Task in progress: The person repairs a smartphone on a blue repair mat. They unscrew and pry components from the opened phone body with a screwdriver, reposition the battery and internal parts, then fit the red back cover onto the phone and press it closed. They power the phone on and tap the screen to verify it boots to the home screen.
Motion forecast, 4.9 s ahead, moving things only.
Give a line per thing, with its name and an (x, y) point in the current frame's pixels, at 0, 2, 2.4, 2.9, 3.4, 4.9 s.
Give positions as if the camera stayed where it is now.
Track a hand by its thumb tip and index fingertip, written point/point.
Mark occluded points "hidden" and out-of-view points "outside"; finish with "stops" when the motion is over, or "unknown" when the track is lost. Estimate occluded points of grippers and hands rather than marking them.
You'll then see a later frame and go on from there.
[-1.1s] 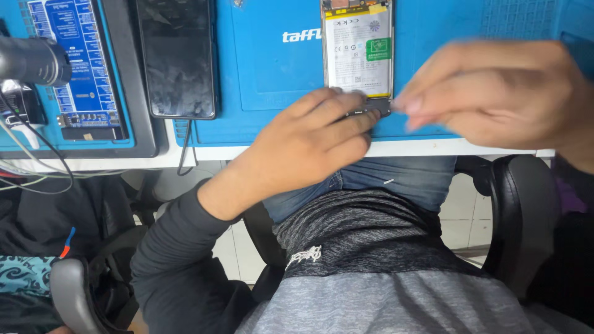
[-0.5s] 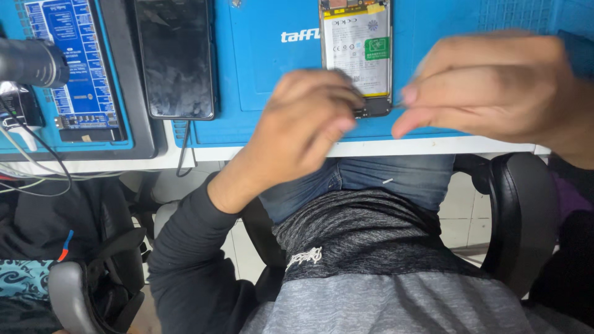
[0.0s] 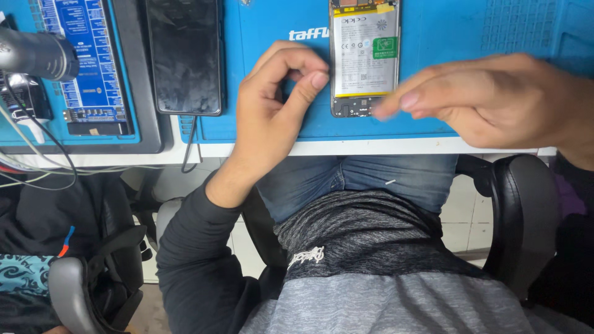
opened smartphone with exposed battery: (365, 45) (365, 38) (381, 45) (408, 38) (418, 38) (411, 31)
left hand: (322, 76)/(318, 73) outside (400, 4)/outside (399, 5)/outside (376, 6)/outside outside
right hand: (424, 104)/(408, 97) outside outside outside (439, 16)/(437, 1) outside

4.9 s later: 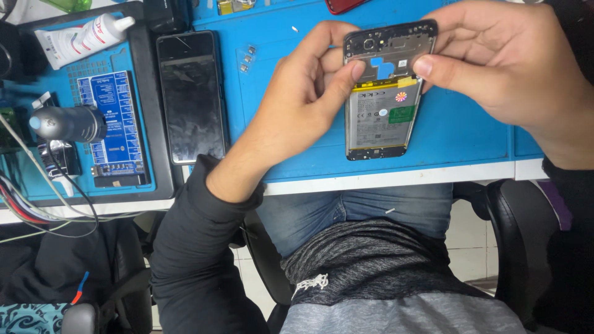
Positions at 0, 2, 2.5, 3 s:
opened smartphone with exposed battery: (385, 95) (387, 119) stops
silver precision screwdriver with red cap: hidden (490, 37) (451, 40) (436, 56)
black and gray motherboard cover with blue sticker: (389, 55) (342, 123) stops
right hand: (425, 67)/(409, 43) (498, 4)/(474, 24) (440, 48)/(440, 43) (406, 69)/(414, 49)

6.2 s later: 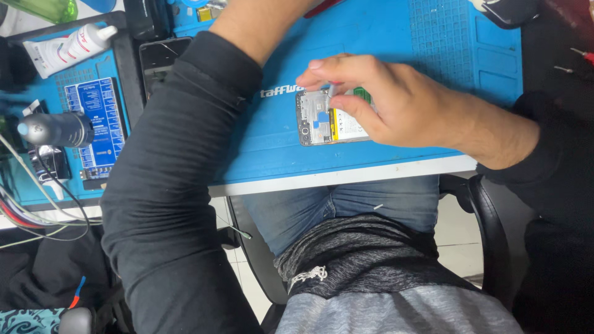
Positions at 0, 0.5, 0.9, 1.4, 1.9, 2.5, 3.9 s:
silver precision screwdriver with red cap: (331, 92) (333, 95) (330, 95) (346, 59) (374, 40) (371, 42) (347, 58)
right hand: (331, 103)/(323, 67) (330, 102)/(322, 69) (323, 105)/(318, 72) (341, 71)/(346, 44) (365, 49)/(376, 28) (369, 49)/(389, 18) (343, 66)/(367, 24)

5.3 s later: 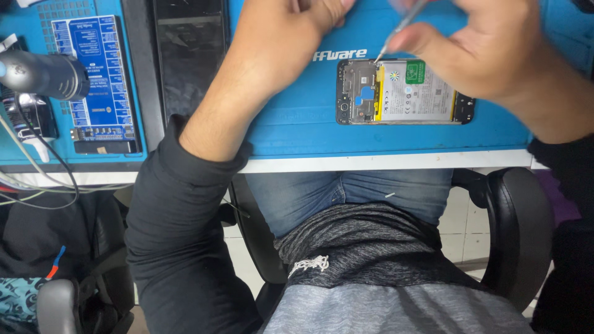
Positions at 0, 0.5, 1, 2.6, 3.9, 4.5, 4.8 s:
silver precision screwdriver with red cap: hidden (405, 18) (421, 1) (400, 81) (400, 112) (471, 23) (464, 20)
left hand: outside/(339, 8) outside/(355, 5) (373, 14)/(377, 35) unknown

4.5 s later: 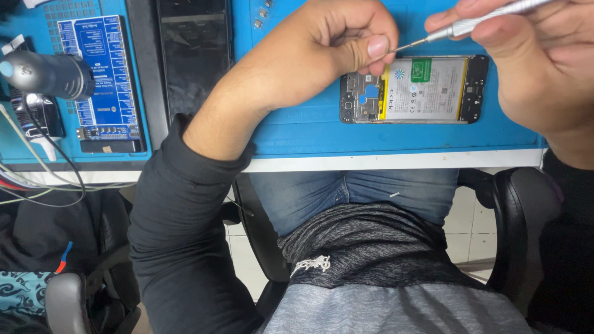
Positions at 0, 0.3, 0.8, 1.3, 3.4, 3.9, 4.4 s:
silver precision screwdriver with red cap: (475, 24) (467, 21) (437, 18) (472, 12) (369, 31) (355, 38) (445, 6)
left hand: (385, 47)/(380, 61) (388, 46)/(384, 57) (371, 43)/(370, 37) (389, 50)/(377, 59) (325, 118)/(341, 85) (330, 124)/(342, 85) (359, 139)/(369, 76)
right hand: (436, 81)/(455, 36) (431, 71)/(450, 33) (426, 62)/(442, 31) (442, 55)/(460, 32) (363, 52)/(365, 35) (360, 60)/(353, 29) (445, 26)/(450, 28)

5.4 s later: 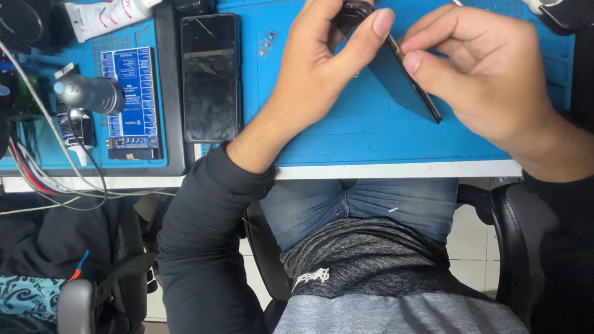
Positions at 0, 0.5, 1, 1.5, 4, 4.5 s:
opened smartphone with exposed battery: (394, 67) (395, 68) (394, 66) (397, 66) (380, 57) (400, 54)
left hand: (381, 27)/(370, 21) (387, 26)/(366, 29) (382, 30)/(369, 22) (387, 28)/(376, 13) (333, 2)/(350, 9) (353, 14)/(360, 19)

